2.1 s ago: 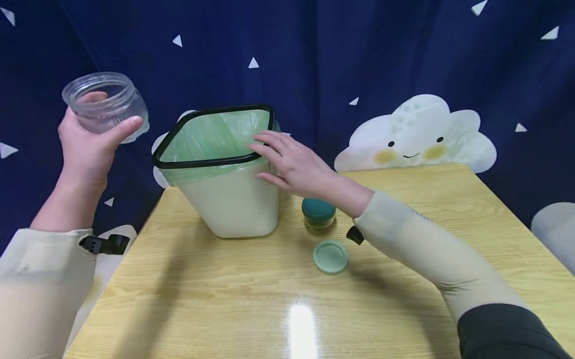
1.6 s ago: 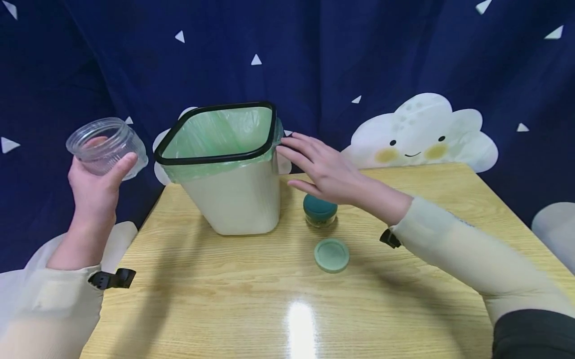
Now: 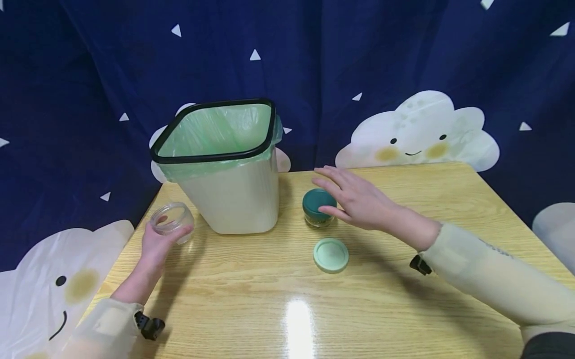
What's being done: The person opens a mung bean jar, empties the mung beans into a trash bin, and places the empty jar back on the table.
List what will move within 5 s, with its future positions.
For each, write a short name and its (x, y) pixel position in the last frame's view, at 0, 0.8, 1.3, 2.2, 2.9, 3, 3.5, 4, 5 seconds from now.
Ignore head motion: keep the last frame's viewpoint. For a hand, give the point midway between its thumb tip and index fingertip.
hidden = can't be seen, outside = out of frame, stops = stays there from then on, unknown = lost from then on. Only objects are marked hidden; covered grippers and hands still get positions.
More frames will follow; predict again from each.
empty clear glass jar: (173, 222) (187, 235) stops
left hand: (180, 221) (192, 233) (193, 236) (188, 226) (247, 239) (254, 240) (285, 228) (307, 211) (311, 200)
right hand: (318, 194) (327, 205) (333, 203) (341, 196) (343, 195) (345, 194) (345, 196) (349, 195) (331, 209)

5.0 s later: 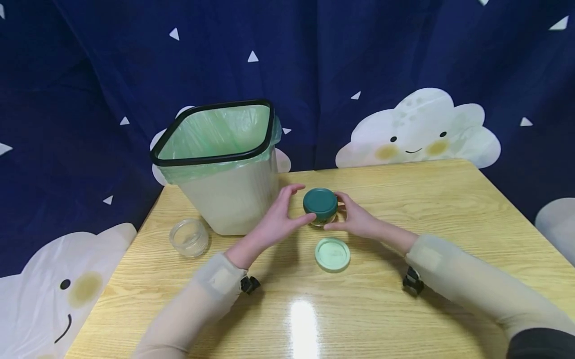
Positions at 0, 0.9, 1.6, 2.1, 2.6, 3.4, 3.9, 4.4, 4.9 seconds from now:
mung bean jar with dark teal lid: (321, 207) (320, 207) (330, 198) (342, 188) (350, 180) (357, 173) (359, 175) (357, 177) (354, 178)
left hand: (311, 200) (308, 192) (310, 187) (325, 177) (336, 169) (348, 167) (350, 170) stops
right hand: (331, 208) (322, 207) (332, 197) (345, 187) (350, 181) (359, 177) (362, 178) (359, 183) (355, 184)

